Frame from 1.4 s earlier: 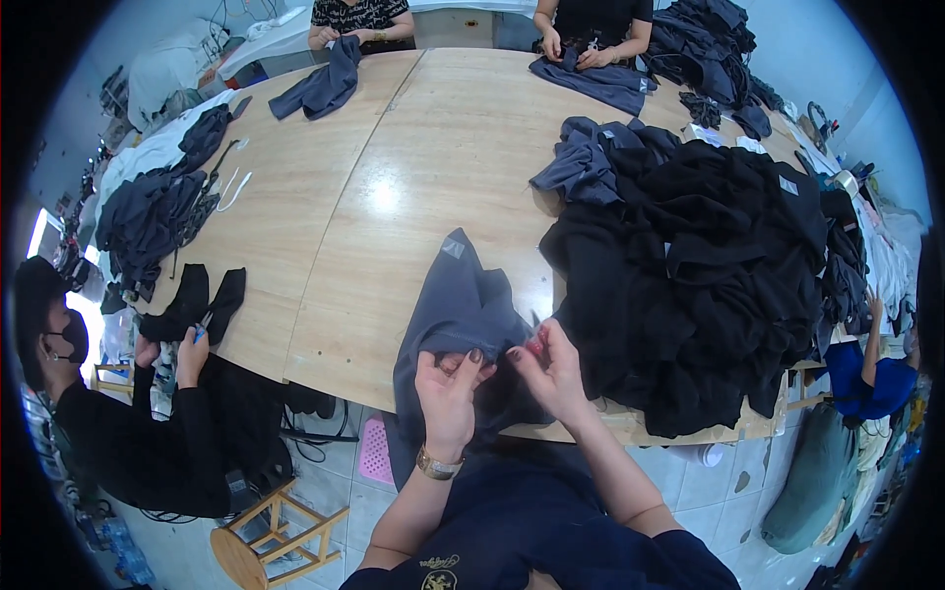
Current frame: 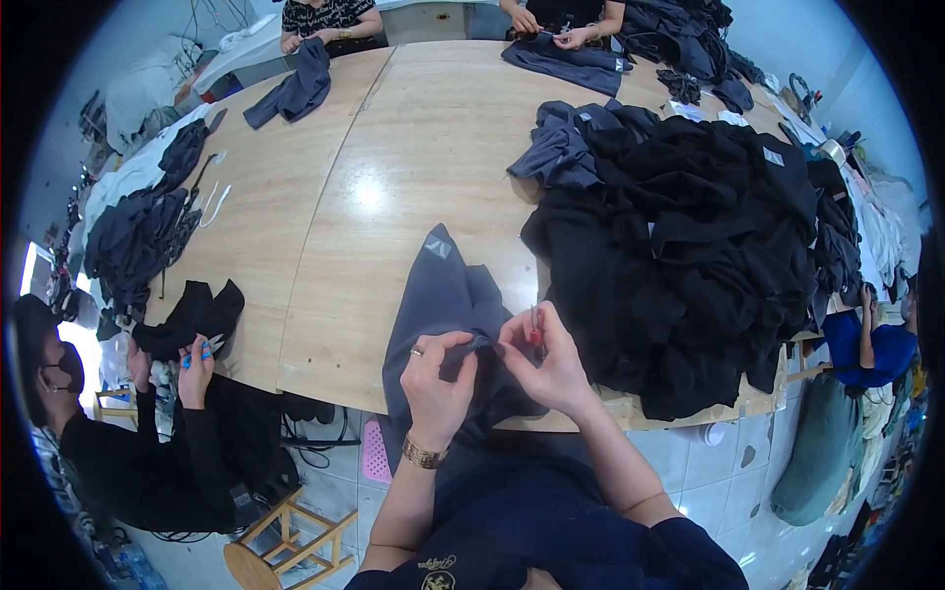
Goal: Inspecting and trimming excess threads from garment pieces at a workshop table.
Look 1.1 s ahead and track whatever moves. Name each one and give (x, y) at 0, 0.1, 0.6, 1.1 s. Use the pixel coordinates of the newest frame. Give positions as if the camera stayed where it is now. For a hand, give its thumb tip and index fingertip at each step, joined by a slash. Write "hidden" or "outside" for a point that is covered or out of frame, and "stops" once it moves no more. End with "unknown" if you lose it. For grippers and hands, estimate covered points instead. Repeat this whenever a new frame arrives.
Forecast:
red-handled thread snips: (536, 329) (536, 336) (494, 352) (491, 352)
right hand: (505, 350)/(529, 339) (503, 375)/(525, 356) (490, 370)/(512, 370) (485, 368)/(511, 366)

